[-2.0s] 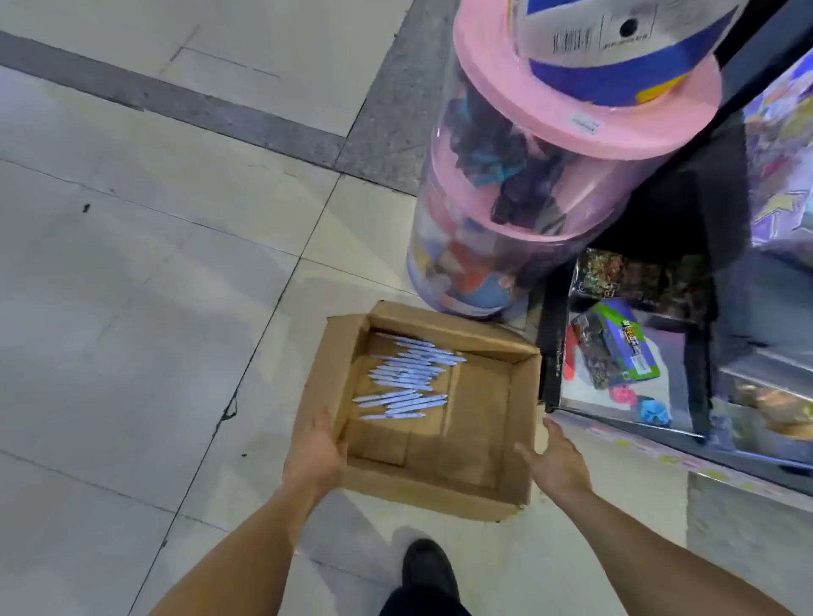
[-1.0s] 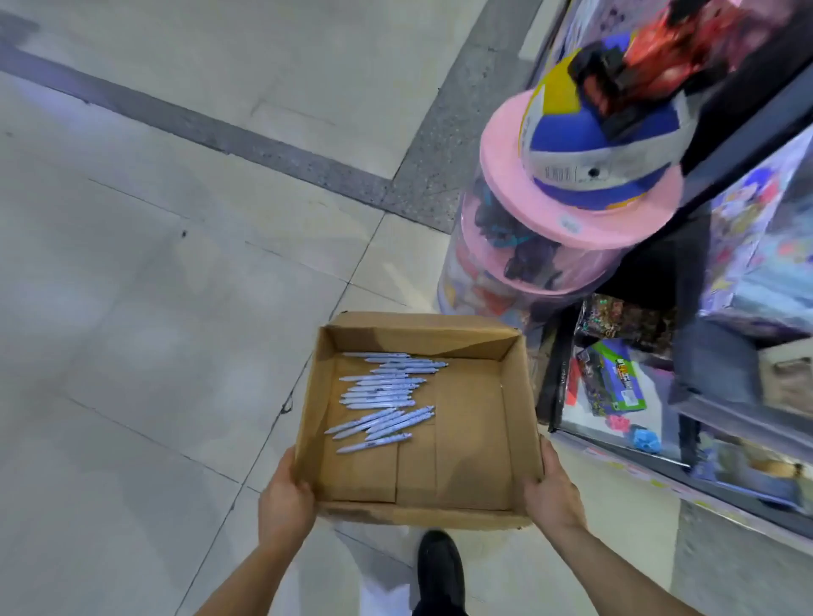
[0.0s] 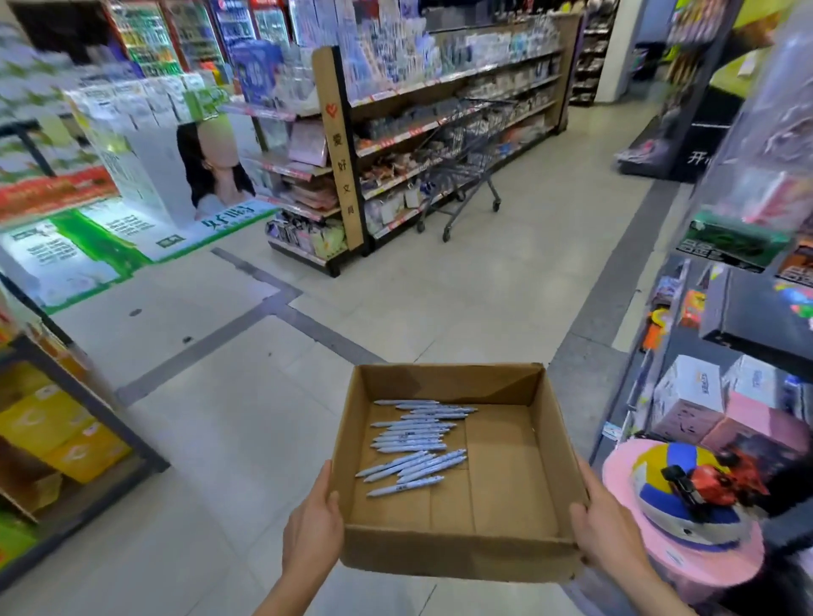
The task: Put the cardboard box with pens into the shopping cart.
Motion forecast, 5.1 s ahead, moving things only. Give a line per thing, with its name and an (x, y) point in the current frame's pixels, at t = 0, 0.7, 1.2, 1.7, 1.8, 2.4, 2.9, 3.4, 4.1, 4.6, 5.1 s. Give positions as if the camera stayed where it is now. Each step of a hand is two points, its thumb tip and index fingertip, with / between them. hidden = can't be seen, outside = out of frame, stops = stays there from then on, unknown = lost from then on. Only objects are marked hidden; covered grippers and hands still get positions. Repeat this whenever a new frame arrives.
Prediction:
open cardboard box: (457, 470) (441, 321) (449, 247) (453, 197) (453, 190) (460, 159) (454, 141) (456, 120) (462, 103) (458, 114) hidden
left hand: (335, 478)/(329, 451) (363, 292)/(358, 292) (384, 231)/(383, 231) (400, 177)/(400, 173) (402, 168)/(402, 163) (419, 141)/(418, 137) (418, 125)/(416, 121) (425, 103)/(425, 100) (439, 93)/(435, 91) (443, 107)/(437, 104) unknown
right hand: (578, 510)/(573, 456) (516, 326)/(524, 302) (509, 231)/(516, 216) (496, 189)/(504, 179) (496, 181)/(503, 171) (496, 150)/(500, 143) (484, 133)/(486, 126) (485, 115)/(487, 109) (491, 90)/(488, 88) (486, 96)/(481, 94) unknown

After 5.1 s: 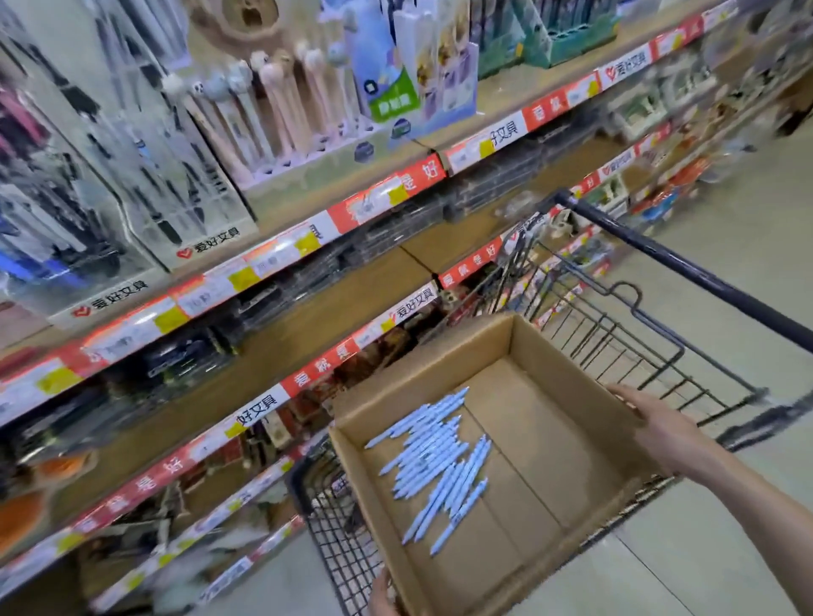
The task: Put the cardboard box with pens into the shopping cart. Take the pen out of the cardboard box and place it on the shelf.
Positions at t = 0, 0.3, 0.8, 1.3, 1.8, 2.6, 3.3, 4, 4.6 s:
bunch of light blue pens: hidden hidden hidden hidden hidden (427, 500) (431, 507) (437, 486) (440, 466)

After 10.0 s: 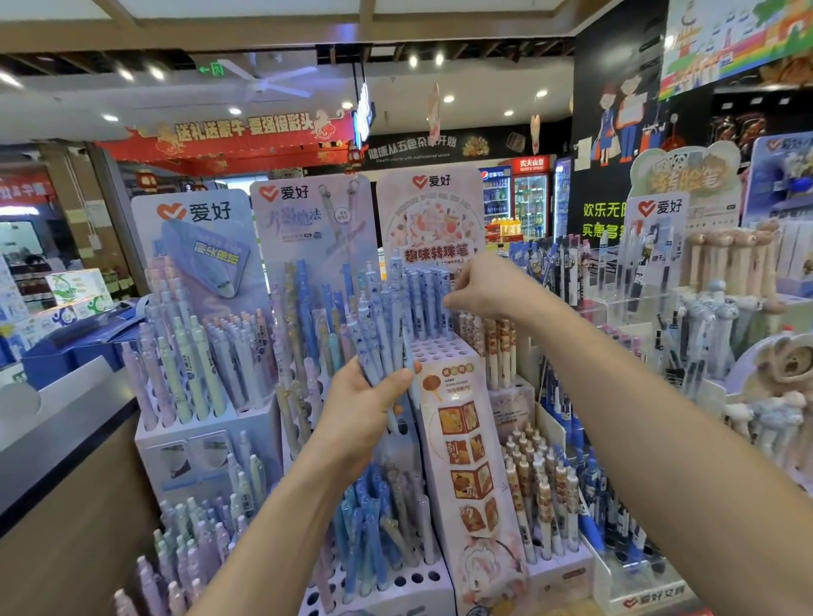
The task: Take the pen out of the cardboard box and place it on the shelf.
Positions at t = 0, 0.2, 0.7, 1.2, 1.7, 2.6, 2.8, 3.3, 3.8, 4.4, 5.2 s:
bunch of light blue pens: (381, 343) (382, 345) (376, 348) (372, 357) (370, 359) (374, 359) (376, 358) (367, 360) (364, 365) (363, 365) (356, 363)
light blue pen: hidden hidden (416, 343) (436, 278) (432, 293) (432, 304) (432, 305) hidden hidden hidden hidden
light blue pen: hidden hidden hidden hidden hidden hidden hidden (401, 327) (420, 286) (419, 295) (423, 307)
left hand: (406, 371)/(412, 356) (409, 371)/(415, 357) (406, 370)/(412, 364) (400, 382)/(402, 374) (402, 382)/(402, 377) (406, 382)/(407, 375) (407, 382)/(407, 374) (402, 383)/(409, 375) (390, 382)/(395, 383) (387, 384)/(394, 376) (384, 377)/(385, 367)
right hand: (449, 299)/(462, 302) (424, 290)/(424, 293) (410, 334)/(405, 337) (430, 269)/(429, 253) (425, 270)/(427, 280) (427, 285)/(446, 308) (426, 280)/(447, 300) (391, 306)/(399, 314) (409, 275)/(426, 282) (407, 280)/(426, 299) (411, 301)/(439, 320)

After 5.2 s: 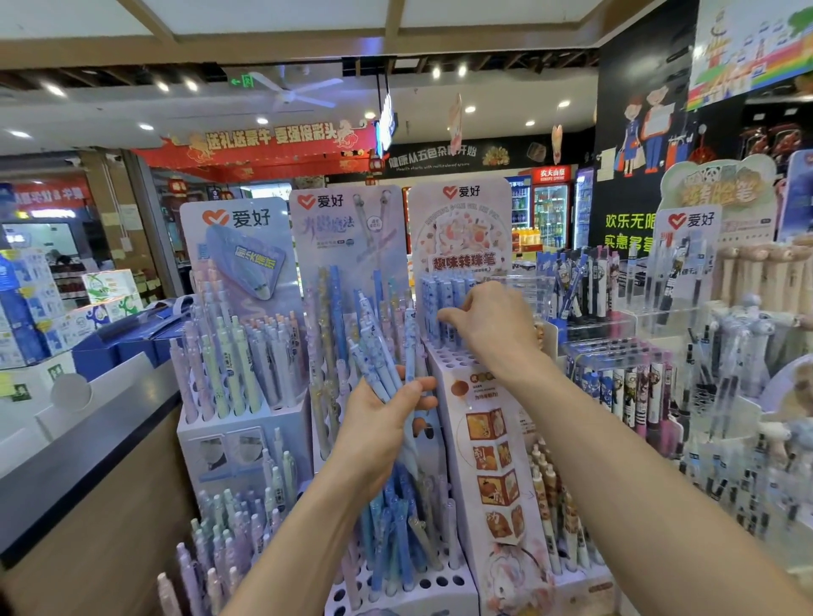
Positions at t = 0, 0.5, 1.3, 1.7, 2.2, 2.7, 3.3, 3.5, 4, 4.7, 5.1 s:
bunch of light blue pens: (386, 366) (391, 365) (390, 378) (389, 377) (392, 378) (403, 373) (403, 376) (403, 376) (402, 374) (409, 368) (402, 373)
light blue pen: hidden (426, 338) (437, 304) (437, 304) (438, 322) hidden hidden hidden hidden hidden hidden
light blue pen: hidden hidden hidden hidden hidden (422, 358) (491, 280) (484, 292) (476, 316) hidden hidden
light blue pen: hidden hidden hidden hidden hidden hidden hidden hidden hidden (434, 355) (468, 284)
left hand: (413, 381)/(414, 371) (426, 374)/(431, 361) (421, 393)/(415, 384) (420, 394)/(413, 388) (420, 393)/(420, 390) (436, 384)/(445, 375) (433, 378)/(428, 376) (433, 375)/(432, 381) (428, 378)/(429, 376) (441, 368)/(452, 361) (427, 374)/(438, 366)
right hand: (440, 307)/(467, 327) (418, 331)/(423, 345) (430, 285)/(442, 276) (430, 283)/(440, 280) (432, 312)/(447, 330) (412, 340)/(422, 347) (483, 272)/(488, 260) (480, 280)/(481, 272) (475, 316)/(479, 295) (426, 347)/(430, 354) (465, 271)/(458, 278)

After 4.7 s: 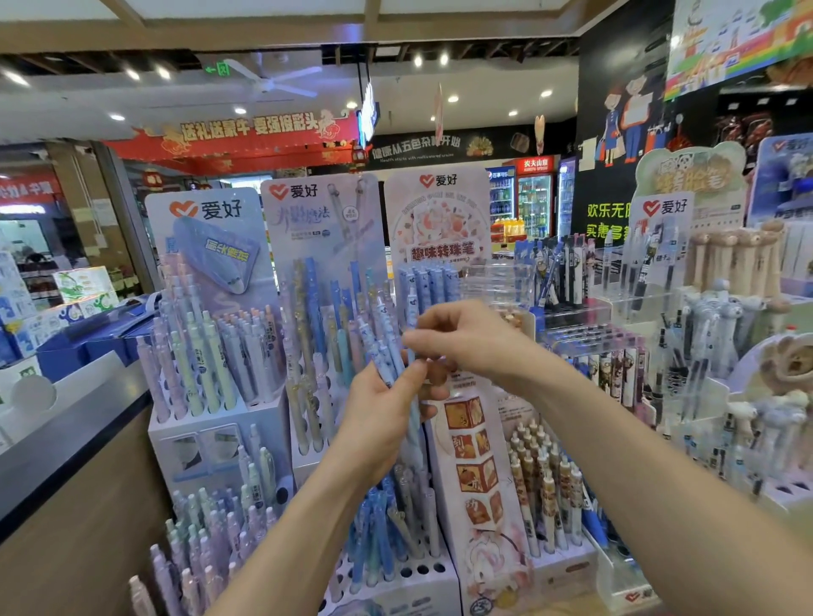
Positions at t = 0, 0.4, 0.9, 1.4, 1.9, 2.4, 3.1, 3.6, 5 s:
bunch of light blue pens: (387, 359) (380, 365) (381, 369) (380, 370) (381, 374) (377, 379) (369, 385) (366, 373) (374, 373)
light blue pen: (412, 345) (445, 273) (446, 287) (447, 287) (447, 313) hidden hidden hidden hidden
light blue pen: hidden hidden hidden hidden hidden (397, 351) (435, 272) (434, 293) hidden
left hand: (419, 359)/(431, 352) (405, 364)/(416, 357) (404, 365)/(403, 364) (402, 368)/(403, 372) (405, 368)/(402, 372) (405, 360)/(405, 359) (394, 368)/(397, 381) (383, 361)/(377, 383) (397, 354)/(400, 362)
right hand: (402, 337)/(408, 344) (442, 260)/(435, 268) (441, 271)/(452, 266) (442, 272)/(451, 280) (445, 302)/(453, 302) (393, 336)/(399, 347) (431, 255)/(437, 248) (428, 272)/(433, 277) (396, 350)/(394, 367)

